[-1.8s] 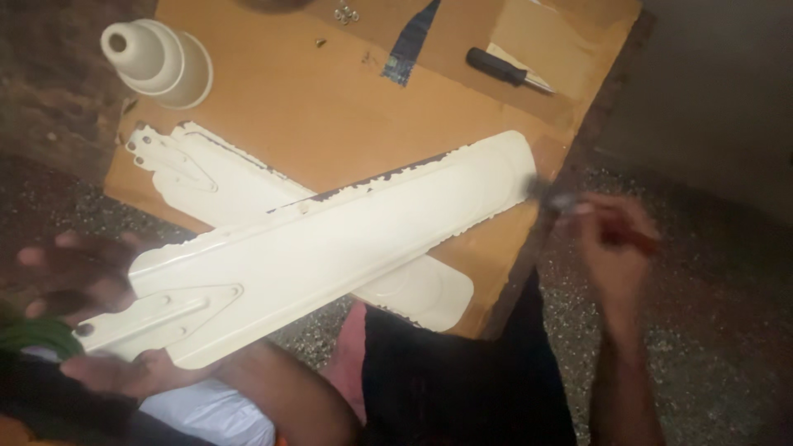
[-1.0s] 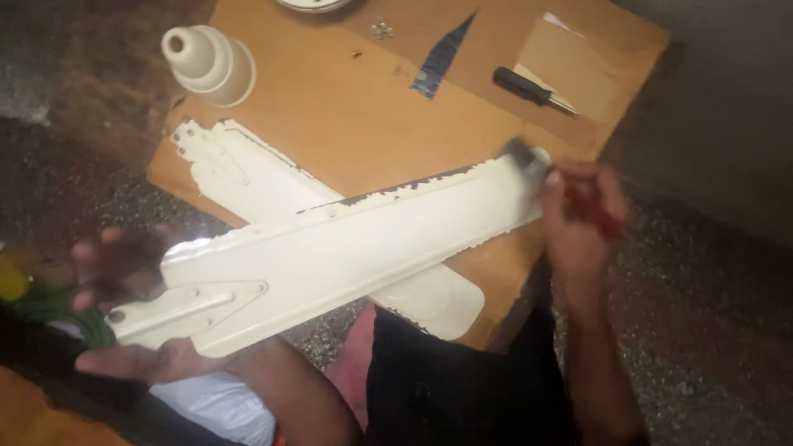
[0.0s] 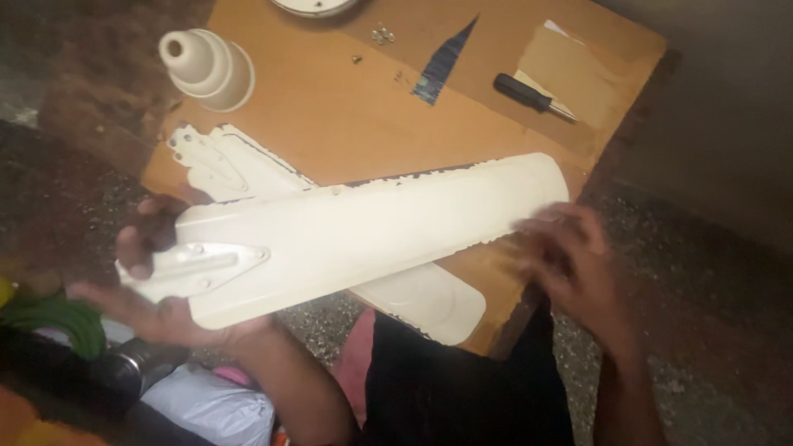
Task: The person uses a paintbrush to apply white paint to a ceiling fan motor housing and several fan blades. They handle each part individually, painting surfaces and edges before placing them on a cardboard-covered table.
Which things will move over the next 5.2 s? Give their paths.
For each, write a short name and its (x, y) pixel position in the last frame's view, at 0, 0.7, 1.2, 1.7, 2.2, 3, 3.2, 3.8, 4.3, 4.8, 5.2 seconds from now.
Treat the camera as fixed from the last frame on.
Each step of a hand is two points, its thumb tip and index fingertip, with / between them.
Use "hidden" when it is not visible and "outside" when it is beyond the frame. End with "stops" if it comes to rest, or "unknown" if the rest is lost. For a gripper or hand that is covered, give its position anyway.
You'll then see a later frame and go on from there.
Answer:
red-handled paintbrush: (545, 250) (624, 232) (562, 208) (541, 201) (512, 213) (465, 235) (466, 230) (472, 220) (434, 218) (421, 293) (370, 307)
white fan blade: (359, 235) (437, 180) (426, 178) (408, 171) (387, 171) (377, 162) (378, 164) (381, 159) (345, 155) (365, 157) (365, 157)
white fan blade: (266, 176) (266, 176) (266, 176) (266, 176) (273, 274) (329, 246) (329, 246) (329, 246) (322, 246) (328, 238) (308, 228)
white stepped fan canopy cup: (208, 69) (208, 69) (208, 69) (208, 69) (208, 69) (208, 69) (199, 69) (96, 78) stops
left hand: (75, 294)/(159, 292) (246, 143)/(242, 129) (261, 124)/(246, 117) (192, 199)/(176, 190) (203, 240)/(166, 236) (204, 155)/(123, 144) (204, 101)/(110, 68) (136, 98)/(16, 86) (207, 249)/(166, 247) (257, 277)/(237, 270) (265, 284)/(245, 278)
right hand: (537, 255)/(542, 230) (587, 246)/(612, 218) (536, 222)/(552, 210) (512, 214)/(527, 197) (478, 228)/(493, 199) (441, 269)/(456, 202) (442, 265)/(454, 200) (442, 253)/(460, 185) (408, 251)/(431, 186) (391, 314)/(393, 258) (370, 338)/(362, 279)

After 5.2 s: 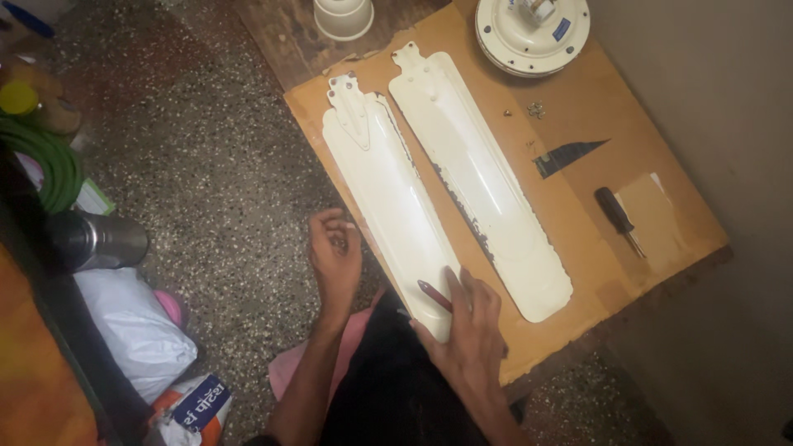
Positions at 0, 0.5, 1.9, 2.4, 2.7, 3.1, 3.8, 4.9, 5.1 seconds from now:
red-handled paintbrush: (439, 299) (445, 301) outside (780, 392) (707, 354) (696, 360) (712, 335) (704, 348) (690, 334)
white fan blade: (394, 211) (394, 212) (619, 122) (620, 186) (600, 188) (586, 209) (561, 198) (540, 203) (538, 204)
left hand: (351, 228)/(339, 212) (354, 227)/(352, 216) (789, 92)/(762, 78) (645, 169)/(615, 124) (615, 178)/(567, 126) (602, 189)/(540, 115) (546, 181)/(501, 126) (524, 195)/(499, 145) (515, 193)/(497, 151)
right hand: (416, 326)/(452, 271) (423, 327)/(456, 271) outside outside/(775, 365) (740, 361)/(698, 338) (710, 359)/(682, 349) (709, 326)/(701, 322) (714, 327)/(698, 330) (705, 337)/(681, 328)

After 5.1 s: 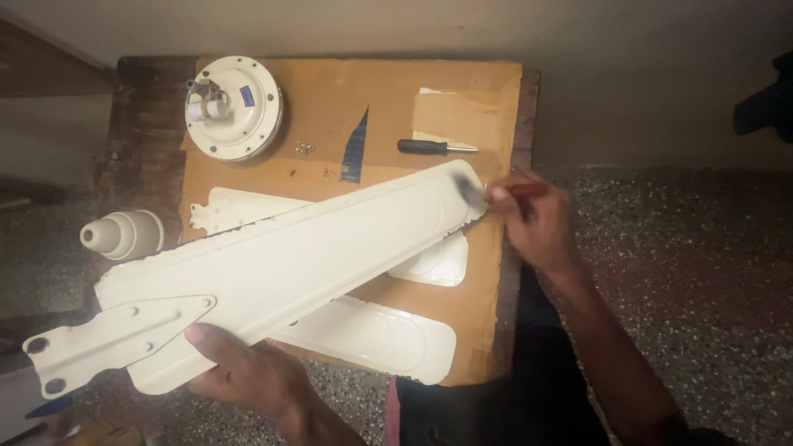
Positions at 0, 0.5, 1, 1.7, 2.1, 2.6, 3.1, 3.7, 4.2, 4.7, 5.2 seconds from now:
red-handled paintbrush: (498, 193) (537, 192) (486, 240) (437, 268) (266, 328) (403, 246) (383, 272) (557, 201) (333, 317) (373, 316) (469, 219)
white fan blade: (279, 269) (280, 269) (287, 269) (316, 259) (296, 265) (296, 273) (310, 264) (318, 269) (351, 260) (338, 261) (333, 270)
left hand: (198, 326)/(190, 297) (206, 328)/(188, 303) (205, 329)/(201, 302) (214, 374)/(218, 314) (216, 401)/(228, 315) (197, 377)/(218, 316) (193, 383)/(193, 312) (197, 387)/(191, 320) (217, 383)/(222, 323) (207, 390)/(203, 329) (222, 384)/(216, 328)
right hand: (502, 189)/(495, 193) (535, 186)/(521, 195) (504, 244)/(488, 243) (458, 267)/(445, 270) (249, 321)/(245, 325) (398, 234)/(396, 242) (407, 274)/(400, 283) (555, 193)/(543, 190) (357, 312)/(343, 313) (404, 315)/(395, 309) (485, 234)/(474, 229)

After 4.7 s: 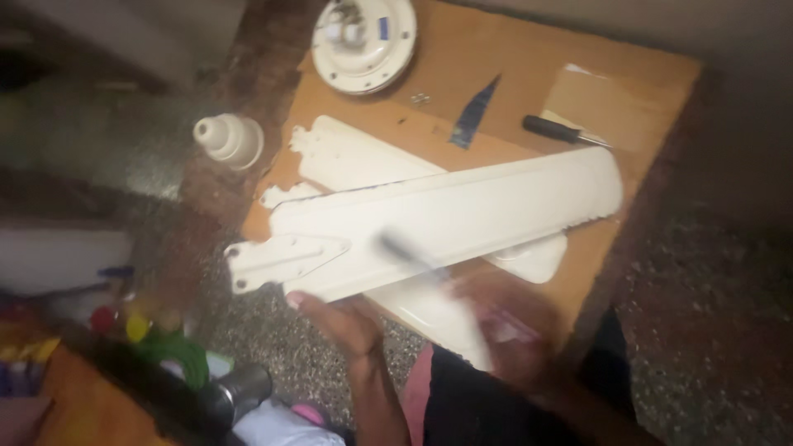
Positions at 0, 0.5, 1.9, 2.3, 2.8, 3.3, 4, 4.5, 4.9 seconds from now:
red-handled paintbrush: (452, 285) (593, 218) (333, 245) (279, 242) (305, 259) (332, 186) (423, 189) (416, 239) (503, 214)
white fan blade: (434, 219) (420, 225) (414, 232) (407, 233) (418, 224) (416, 223) (425, 215) (436, 211) (436, 210)
left hand: (290, 303)/(290, 245) (299, 301)/(298, 246) (327, 282)/(340, 248) (331, 280)/(349, 257) (342, 272)/(367, 265) (334, 283)/(339, 246) (316, 288)/(325, 248) (314, 290)/(324, 246) (320, 288)/(322, 239)
right hand: (485, 295)/(476, 285) (608, 240)/(594, 231) (337, 243)/(338, 259) (285, 237)/(279, 249) (303, 245)/(305, 245) (344, 159)/(336, 174) (434, 190)/(416, 185) (446, 238)/(427, 230) (530, 230)/(516, 225)

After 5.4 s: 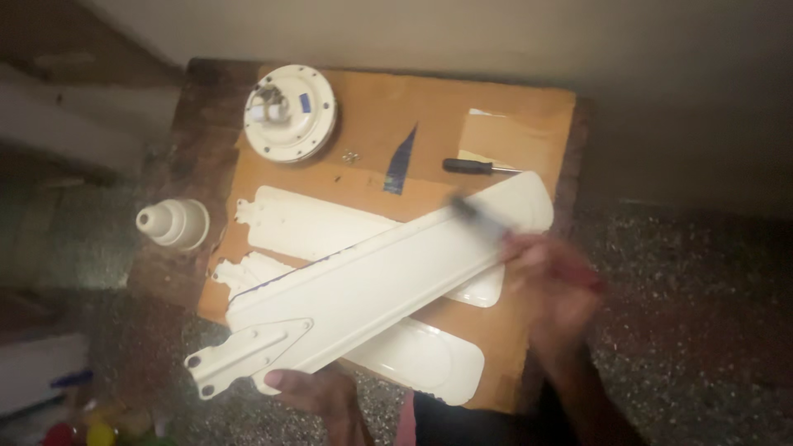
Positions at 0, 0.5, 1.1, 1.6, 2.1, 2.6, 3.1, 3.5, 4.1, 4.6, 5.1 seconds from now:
red-handled paintbrush: (520, 244) (502, 236) (554, 214) (516, 247) (581, 246) (601, 256) (580, 222) (571, 223) (540, 246) (501, 259) (304, 346)
white fan blade: (378, 280) (369, 281) (376, 282) (372, 286) (362, 288) (366, 285) (359, 287) (376, 287) (397, 300) (354, 311) (315, 364)
left hand: (274, 370)/(265, 314) (261, 362)/(248, 314) (254, 376)/(259, 331) (258, 387)/(250, 339) (253, 379)/(250, 328) (255, 377)/(247, 323) (246, 386)/(247, 314) (233, 388)/(236, 316) (238, 345)/(221, 302) (155, 414)/(152, 352) outside/(149, 354)
right hand: (528, 254)/(517, 244) (532, 232)/(523, 222) (552, 225)/(542, 217) (526, 257)/(513, 251) (582, 258)/(570, 248) (604, 270)/(594, 259) (586, 237)/(580, 222) (563, 250)/(552, 242) (528, 268)/(524, 268) (504, 291)/(498, 272) (319, 336)/(311, 330)

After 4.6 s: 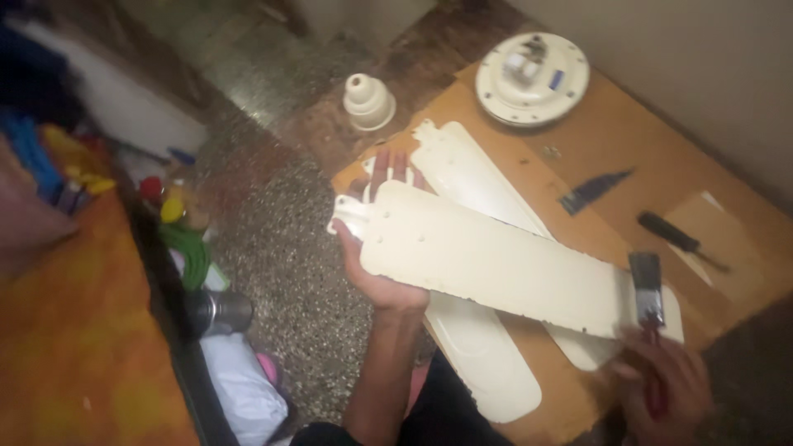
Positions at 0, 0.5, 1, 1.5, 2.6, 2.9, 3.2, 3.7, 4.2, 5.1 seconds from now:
red-handled paintbrush: (652, 328) (467, 260) (411, 233) (458, 248) (497, 293) (654, 310) (603, 314) (740, 356) (729, 349) (730, 370)
white fan blade: (508, 266) (479, 282) (443, 283) (445, 283) (508, 264) (520, 265) (516, 270) (493, 264) (481, 263) (515, 273)
left hand: (333, 219)/(361, 173) (314, 239)/(351, 172) (274, 259)/(338, 170) (295, 250)/(331, 172) (359, 240)/(349, 172) (365, 236)/(352, 175) (374, 243)/(358, 183) (334, 233)/(329, 177) (331, 242)/(344, 179) (351, 244)/(359, 190)
right hand: (629, 356)/(638, 336) (487, 263)/(484, 253) (417, 251)/(413, 235) (465, 230)/(462, 227) (527, 302)/(524, 298) (638, 319)/(639, 312) (609, 330)/(606, 322) (721, 358)/(727, 352) (719, 357)/(725, 351) (723, 369)/(718, 372)

